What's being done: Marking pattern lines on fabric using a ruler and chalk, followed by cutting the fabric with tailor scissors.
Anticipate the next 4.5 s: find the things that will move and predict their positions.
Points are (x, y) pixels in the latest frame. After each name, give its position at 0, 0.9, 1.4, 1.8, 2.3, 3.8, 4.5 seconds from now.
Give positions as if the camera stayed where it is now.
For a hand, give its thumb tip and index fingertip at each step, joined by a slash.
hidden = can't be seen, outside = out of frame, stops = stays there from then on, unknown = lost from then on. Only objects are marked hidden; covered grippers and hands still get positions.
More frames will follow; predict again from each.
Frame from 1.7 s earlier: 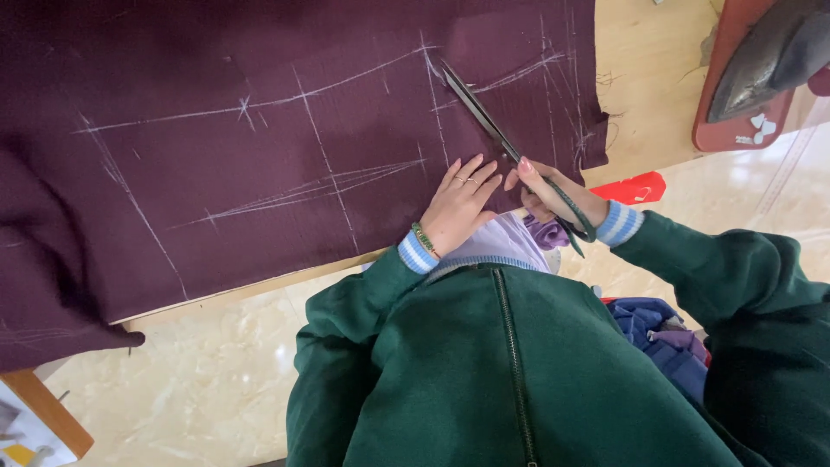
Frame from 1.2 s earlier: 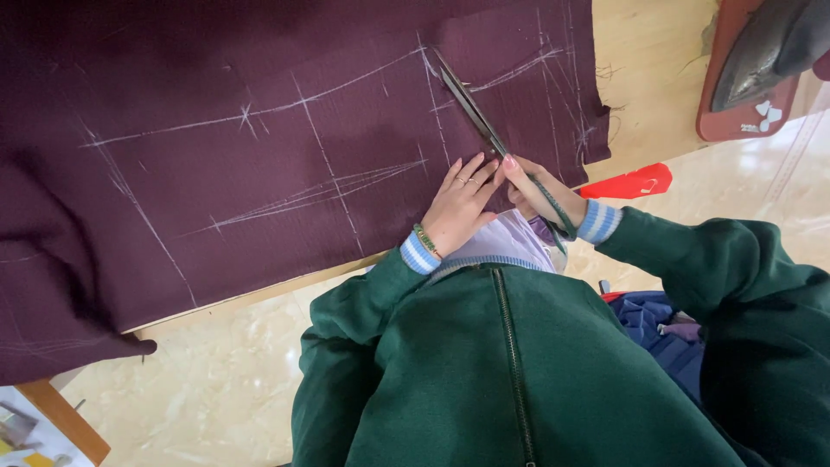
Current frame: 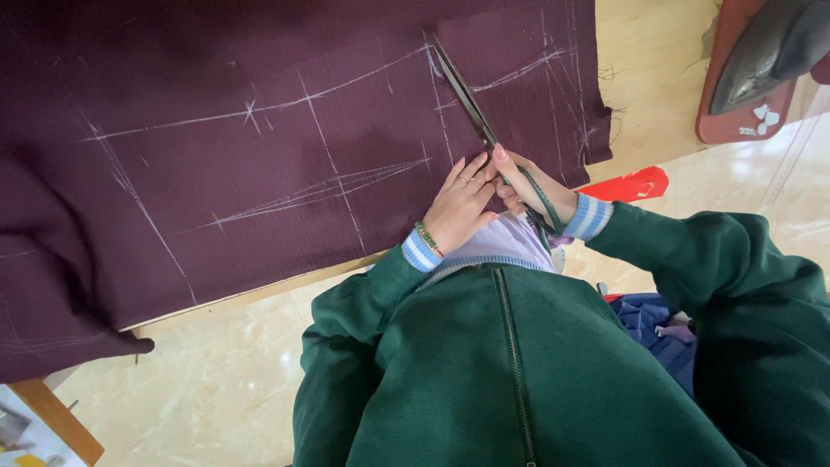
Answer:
green-handled tailor scissors: (489, 137) (536, 108) (551, 1) outside outside (449, 19) (418, 36)
left hand: (498, 216)/(498, 182) (504, 169)/(500, 123) (486, 108)/(456, 66) stops
right hand: (493, 146)/(487, 172) (543, 103)/(542, 140) (581, 2)/(549, 30) outside outside (461, 27)/(484, 24) (435, 50)/(453, 44)

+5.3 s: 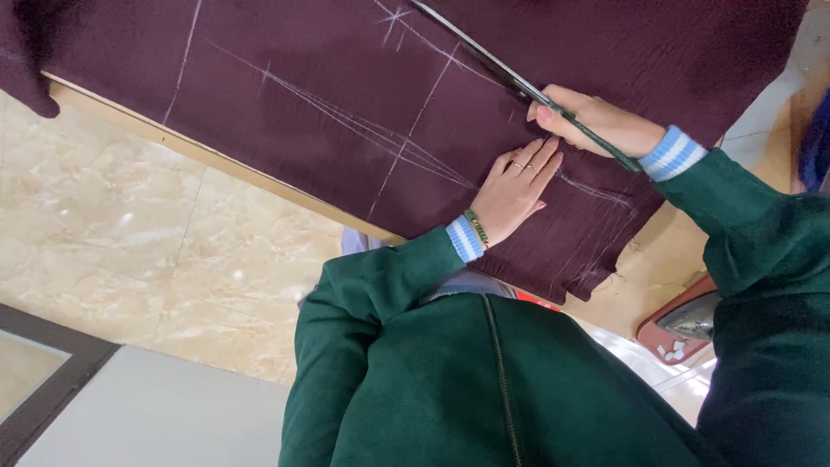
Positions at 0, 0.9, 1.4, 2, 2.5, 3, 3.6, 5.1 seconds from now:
green-handled tailor scissors: (529, 88) (500, 70) (496, 66) (477, 51) (453, 34) (434, 16) (415, 2) outside
left hand: (542, 203)/(559, 155) (520, 230)/(540, 184) (503, 228)/(517, 181) (500, 227)/(516, 181) (500, 231)/(516, 184) (501, 231)/(516, 185) (499, 234)/(516, 186) (402, 120)/(377, 68)
right hand: (534, 110)/(535, 125) (503, 90)/(502, 109) (498, 87)/(506, 108) (479, 64)/(486, 94) (450, 43)/(455, 76) (423, 25)/(439, 61) (403, 8)/(427, 49) outside/(423, 33)

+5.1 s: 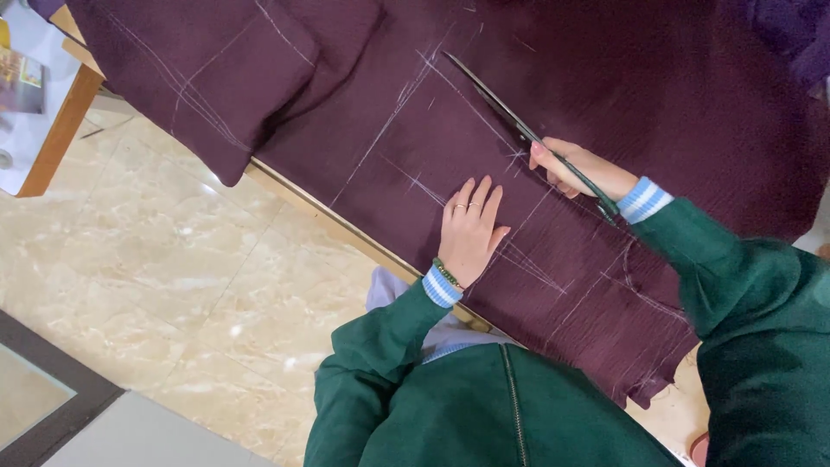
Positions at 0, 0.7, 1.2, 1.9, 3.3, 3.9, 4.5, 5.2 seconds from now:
green-handled tailor scissors: (532, 136) (520, 126) (518, 124) (478, 253) (242, 299) (271, 267) (277, 246) (296, 234)
left hand: (508, 225)/(500, 186) (504, 230)/(497, 189) (501, 231)/(497, 191) (456, 265)/(466, 237) (284, 211)/(303, 208) (287, 191)/(313, 188) (291, 184)/(320, 180) (289, 181)/(318, 178)
right hand: (528, 144)/(542, 168) (515, 136)/(529, 160) (514, 130)/(527, 157) (486, 291)/(458, 265) (223, 328)/(221, 303) (252, 282)/(280, 261) (252, 252)/(284, 240) (280, 236)/(291, 229)

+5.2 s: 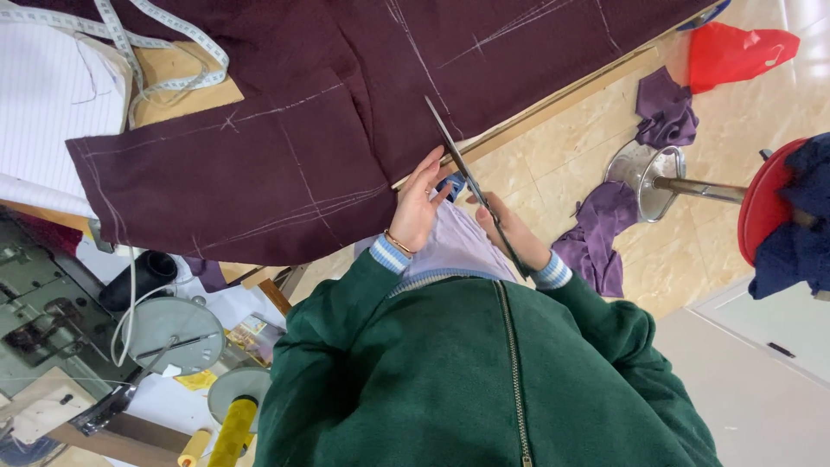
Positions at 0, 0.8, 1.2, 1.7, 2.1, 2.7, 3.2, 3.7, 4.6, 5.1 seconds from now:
green-handled tailor scissors: (476, 191) (464, 166) (451, 146) (445, 134) (438, 119) (422, 86) (415, 71) (411, 67) (478, 118) (615, 187)
left hand: (438, 166)/(440, 146) (436, 165)/(439, 146) (430, 163)/(437, 145) (420, 167)/(432, 149) (414, 168)/(427, 149) (409, 173)/(422, 154) (405, 173)/(420, 153) (404, 173)/(419, 153) (387, 158)/(400, 132) (518, 50)/(542, 37)
right hand: (475, 201)/(467, 197) (469, 177)/(465, 196) (453, 155)/(450, 174) (446, 141)/(442, 162) (429, 130)/(442, 140) (413, 100)/(417, 111) (405, 86)/(414, 101) (408, 77)/(410, 107) (491, 136)/(464, 151) (629, 205)/(588, 198)

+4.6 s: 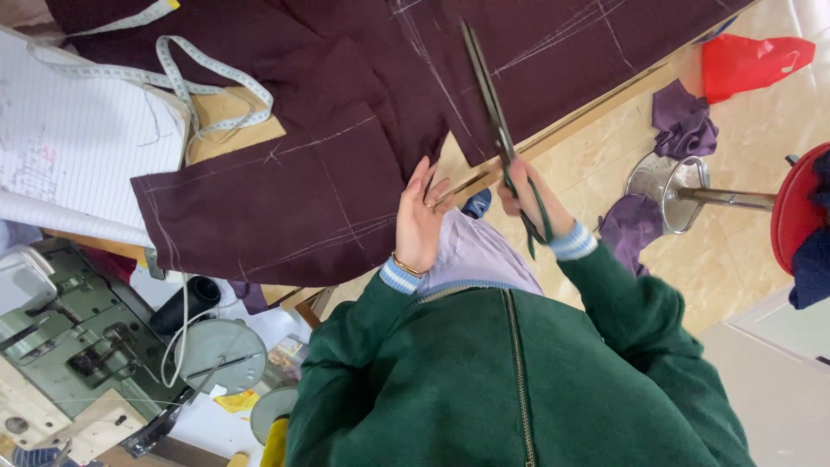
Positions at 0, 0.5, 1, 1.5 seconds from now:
green-handled tailor scissors: (502, 140) (639, 199) (762, 152) (804, 8)
left hand: (418, 181)/(428, 157) (537, 76)/(559, 64) (728, 34)/(729, 22) outside
right hand: (516, 156)/(489, 171) (655, 215)/(613, 211) (782, 167)/(727, 169) (790, 34)/(795, 19)

